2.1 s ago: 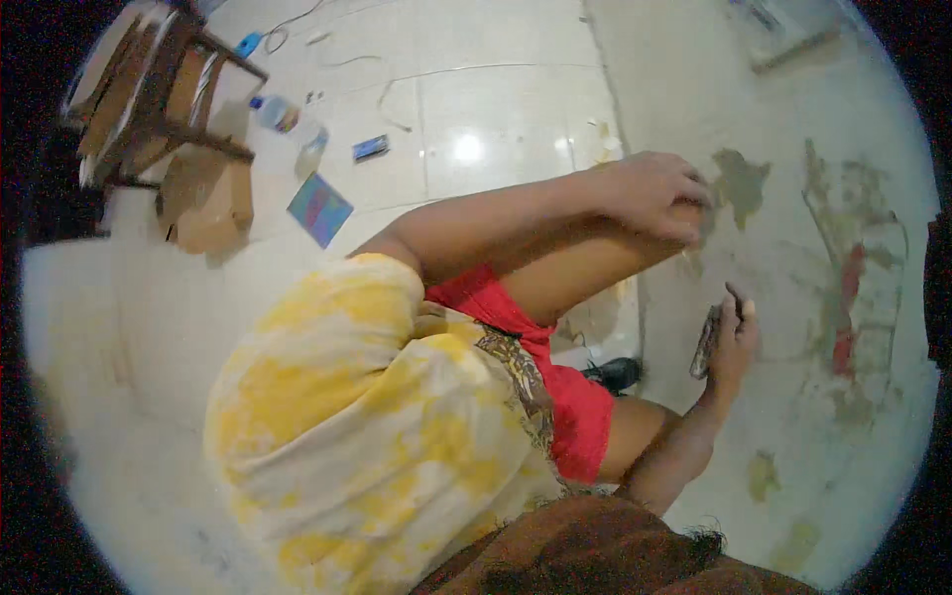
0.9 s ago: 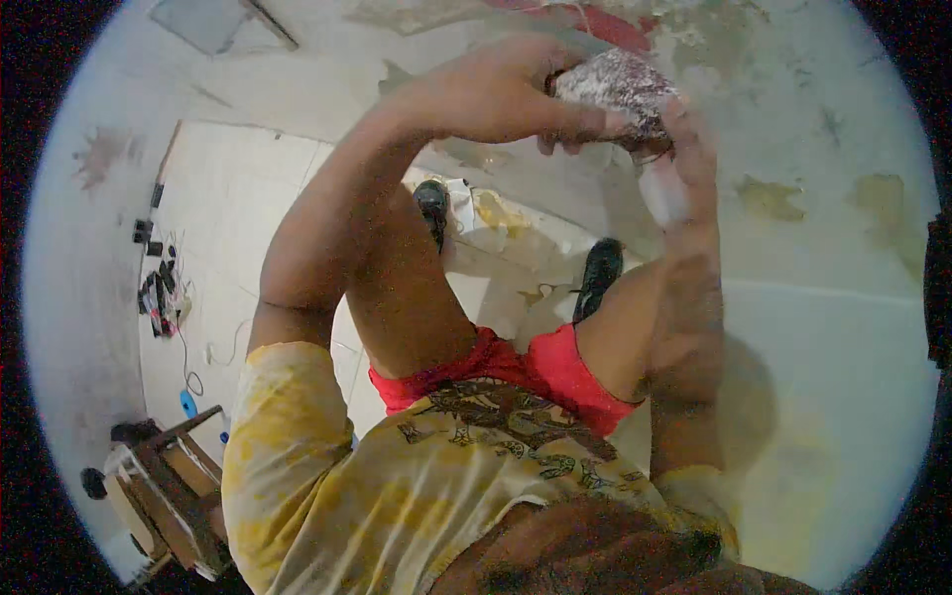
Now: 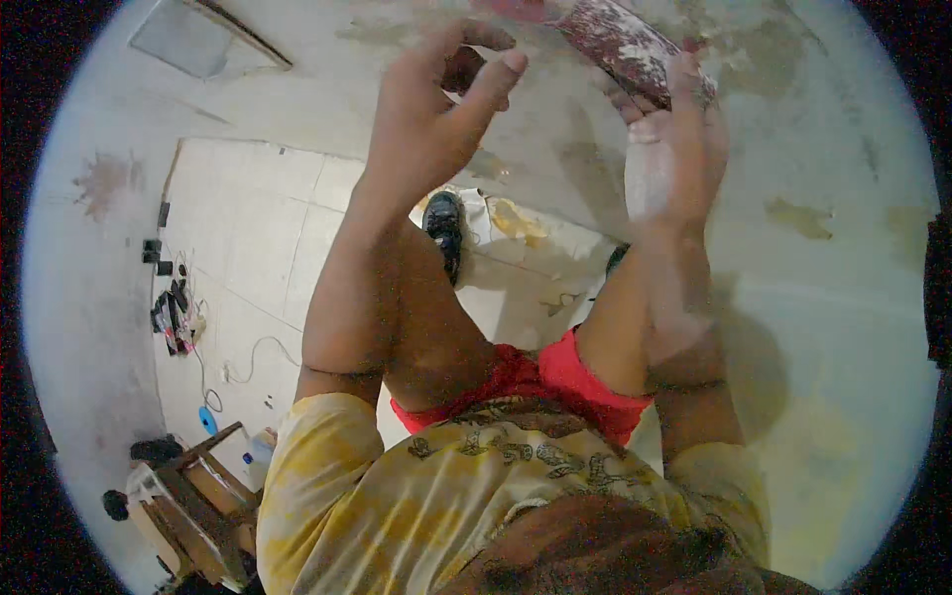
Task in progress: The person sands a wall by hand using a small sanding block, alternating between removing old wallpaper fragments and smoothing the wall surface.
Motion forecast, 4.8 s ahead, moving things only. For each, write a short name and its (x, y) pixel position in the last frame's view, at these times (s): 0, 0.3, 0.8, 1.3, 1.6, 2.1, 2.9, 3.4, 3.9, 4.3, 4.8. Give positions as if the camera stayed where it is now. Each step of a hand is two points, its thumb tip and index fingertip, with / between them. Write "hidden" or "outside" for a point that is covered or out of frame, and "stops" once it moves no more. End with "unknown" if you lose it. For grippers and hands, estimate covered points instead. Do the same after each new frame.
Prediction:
dusty reddish folded sandpaper: (632, 49) (628, 57) (557, 108) (640, 153) (654, 187) (636, 212) (713, 182) (679, 171) (728, 175) (689, 162) (695, 166)
blue printed paper with white back: (322, 386) (322, 386) (322, 386) (328, 389) (327, 379) (349, 350) (663, 142) (648, 100) (631, 107) (629, 119) (609, 134)
left hand: (516, 59)/(511, 53) (476, 57)/(473, 65) (327, 248)/(331, 246) (341, 387)/(335, 387) (339, 379)/(324, 380) (353, 348)/(352, 348) (644, 207)/(664, 141) (625, 120)/(618, 130) (567, 84)/(558, 97) (575, 80)/(578, 54) (576, 90)/(569, 57)
right hand: (669, 61)/(639, 51) (646, 72)/(620, 44) (596, 127)/(582, 97) (655, 126)/(650, 121) (662, 160)/(662, 147) (631, 174)/(633, 143) (659, 161)/(688, 128) (616, 168)/(636, 117) (685, 132)/(679, 136) (651, 134)/(668, 129) (649, 143)/(662, 136)

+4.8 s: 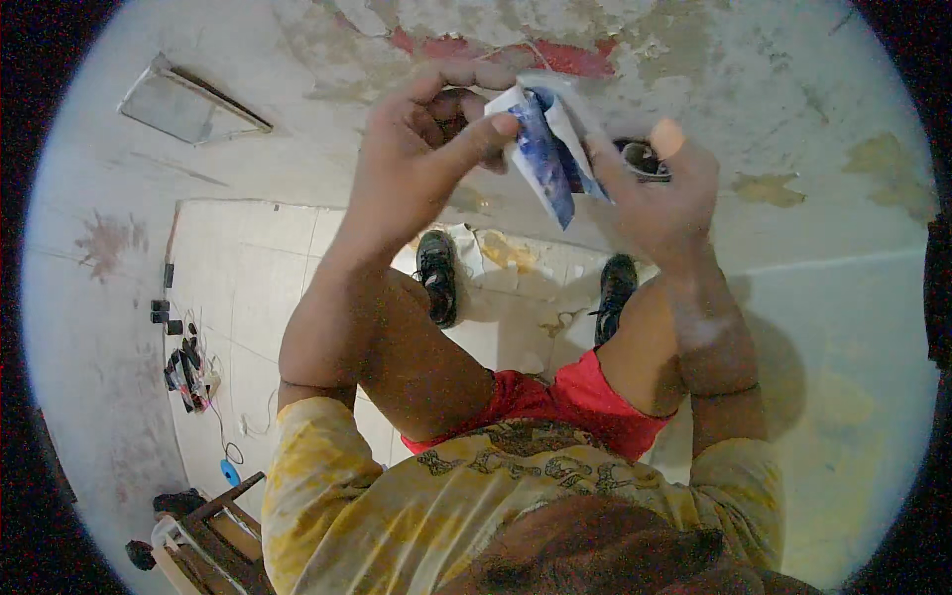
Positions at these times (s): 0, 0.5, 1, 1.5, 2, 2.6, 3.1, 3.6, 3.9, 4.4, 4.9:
dusty reddish folded sandpaper: (643, 161) (644, 167) (764, 175) (662, 196) (645, 177) (631, 214) (617, 208) stops
blue printed paper with white back: (547, 149) (546, 144) (669, 132) (628, 103) (506, 184) (510, 170) (547, 152) (538, 141) (539, 143) (538, 205) (537, 195)
left hand: (508, 116)/(500, 86) (501, 124)/(541, 72) (545, 209)/(544, 203) (533, 159)/(527, 111) (493, 102)/(471, 44) (470, 85)/(439, 45) (551, 164)/(552, 147) (547, 165)/(551, 158) (544, 164)/(553, 157) (548, 158)/(553, 149) (535, 159)/(545, 153)
right hand: (594, 149)/(605, 139) (603, 150)/(617, 120) (727, 130)/(731, 111) (662, 132)/(696, 96) (600, 146)/(616, 93) (607, 146)/(621, 111) (566, 181)/(571, 148) (581, 179)/(569, 154) (571, 182)/(567, 159) (565, 188)/(568, 151) (565, 191)/(562, 152)

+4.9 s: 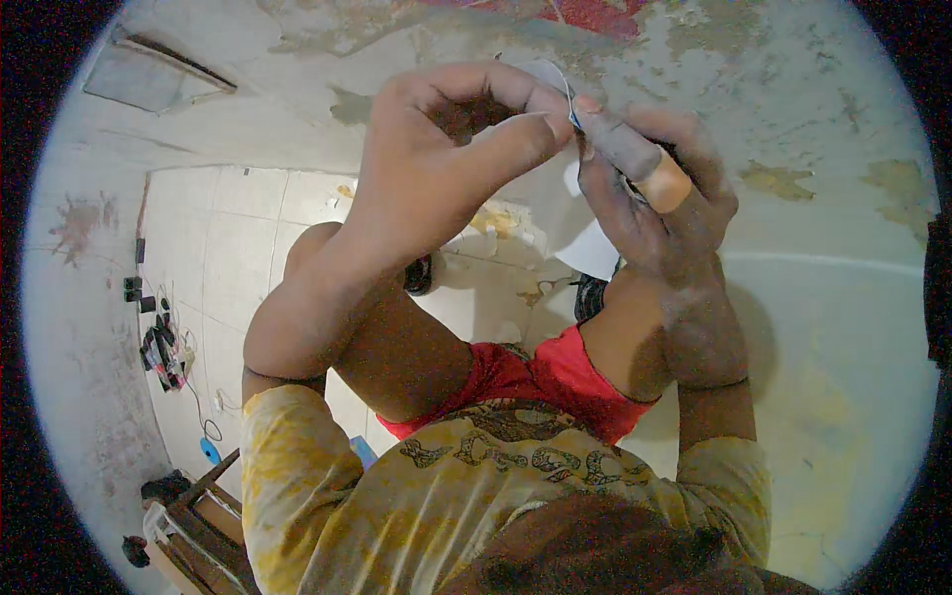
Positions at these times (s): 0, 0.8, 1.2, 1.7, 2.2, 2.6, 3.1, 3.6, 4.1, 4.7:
dusty reddish folded sandpaper: (636, 190) (629, 191) (647, 176) (646, 174) (630, 184) (644, 182) (645, 174) (644, 165) (645, 160) (640, 152)
blue printed paper with white back: (571, 178) (573, 189) (512, 108) (542, 174) (554, 172) (560, 173) (519, 125) (521, 63) (519, 58) (517, 102)
left hand: (549, 125)/(559, 118) (557, 119)/(562, 118) (546, 131)/(541, 116) (553, 126)/(554, 117) (553, 125)/(548, 121) (561, 123)/(563, 119) (547, 134)/(541, 125) (556, 138)/(551, 123) (551, 138)/(554, 118) (556, 138)/(543, 123)
right hand: (575, 164)/(584, 119) (583, 155)/(585, 126) (578, 147)/(596, 116) (576, 148)/(597, 113) (566, 160)/(592, 131) (578, 154)/(604, 137) (574, 150)/(588, 124) (582, 142)/(591, 123) (581, 139)/(590, 121) (583, 136)/(595, 128)

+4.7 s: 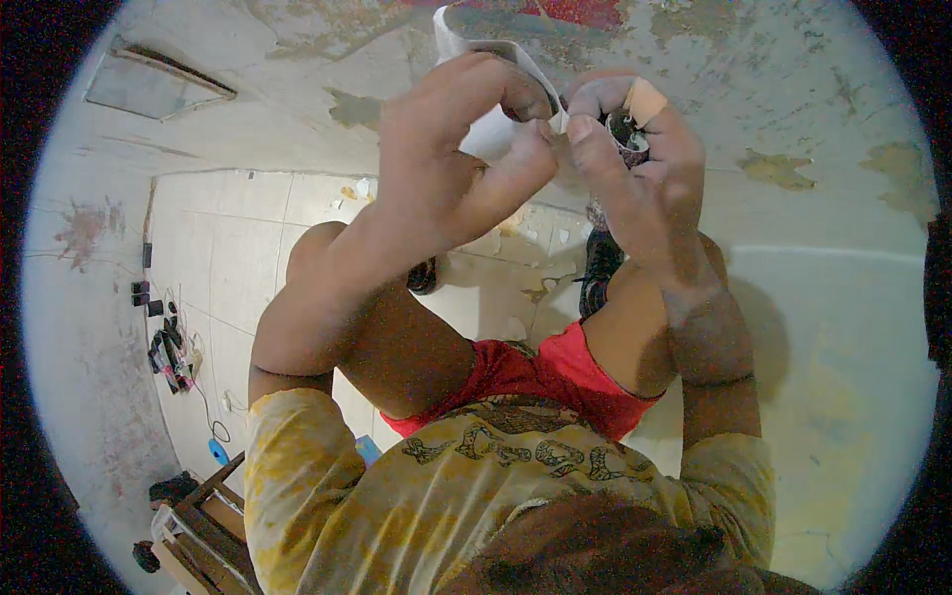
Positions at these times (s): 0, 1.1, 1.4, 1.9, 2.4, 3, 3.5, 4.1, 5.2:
dusty reddish folded sandpaper: (626, 140) (625, 183) (624, 161) (602, 191) (585, 209) (589, 196) (574, 190) (570, 227) (588, 216)
blue printed paper with white back: (503, 97) (560, 62) (546, 76) (530, 68) (531, 142) (502, 58) (466, 38) (482, 78) (513, 143)
left hand: (542, 130)/(529, 115) (509, 64)/(503, 62) (493, 67)/(497, 66) (523, 72)/(518, 57) (526, 91)/(537, 121) (414, 30)/(439, 55) (358, 26)/(384, 47) (423, 32)/(442, 9) (238, 43)/(248, 23)
right hand: (568, 127)/(580, 119) (601, 76)/(608, 97) (579, 93)/(604, 107) (575, 94)/(590, 114) (531, 120)/(542, 109) (568, 77)/(567, 82) (566, 64)/(564, 71) (523, 137)/(531, 131) (526, 167)/(525, 143)

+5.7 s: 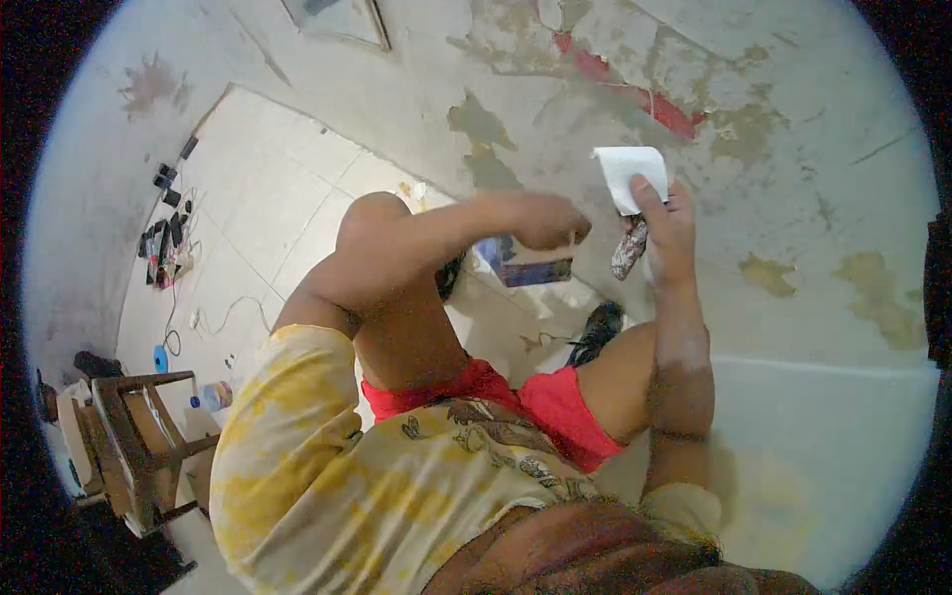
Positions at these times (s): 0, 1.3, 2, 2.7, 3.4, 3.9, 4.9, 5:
dusty reddish folded sandpaper: (629, 247) (506, 120) (504, 179) hidden hidden hidden hidden hidden
blue printed paper with white back: (632, 176) (474, 119) (466, 114) (477, 117) (462, 108) (478, 117) (476, 109) (464, 113)
left hand: (564, 249)/(573, 242) (455, 123)/(462, 115) (467, 118)/(471, 115) (481, 116)/(480, 125) (480, 133)/(462, 109) (500, 134)/(469, 112) (488, 109)/(492, 116) (450, 136)/(460, 144)
right hand: (631, 178)/(626, 176) (470, 122)/(495, 116) (478, 121)/(485, 114) (512, 150)/(499, 126) (510, 147)/(511, 130) (513, 150)/(493, 121) (522, 161)/(507, 129) (503, 152)/(485, 120)

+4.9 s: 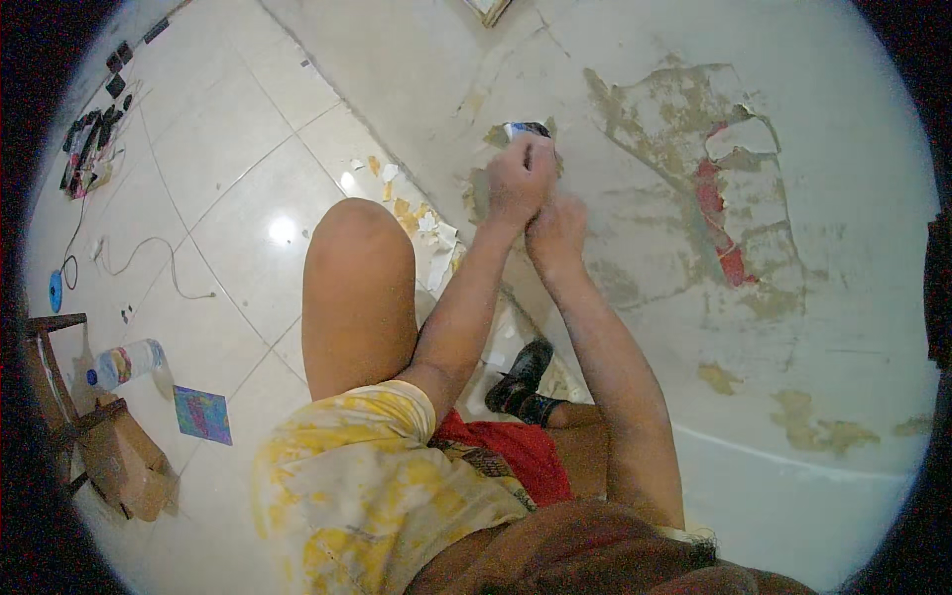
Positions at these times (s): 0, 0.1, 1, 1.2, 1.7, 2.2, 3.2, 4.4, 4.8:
left hand: (552, 146)/(543, 150) (478, 144)/(480, 154) (505, 136)/(491, 139) (501, 138)/(488, 140) (520, 162)/(504, 129) (528, 160)/(504, 126) (431, 349)/(429, 330) (395, 339)/(397, 333) (398, 289)/(401, 283)
right hand: (544, 204)/(544, 166) (535, 190)/(532, 150) (541, 195)/(539, 156) (535, 195)/(537, 154) (539, 195)/(538, 152) (526, 217)/(530, 180) (575, 373)/(580, 353) (560, 367)/(568, 349) (573, 378)/(578, 355)

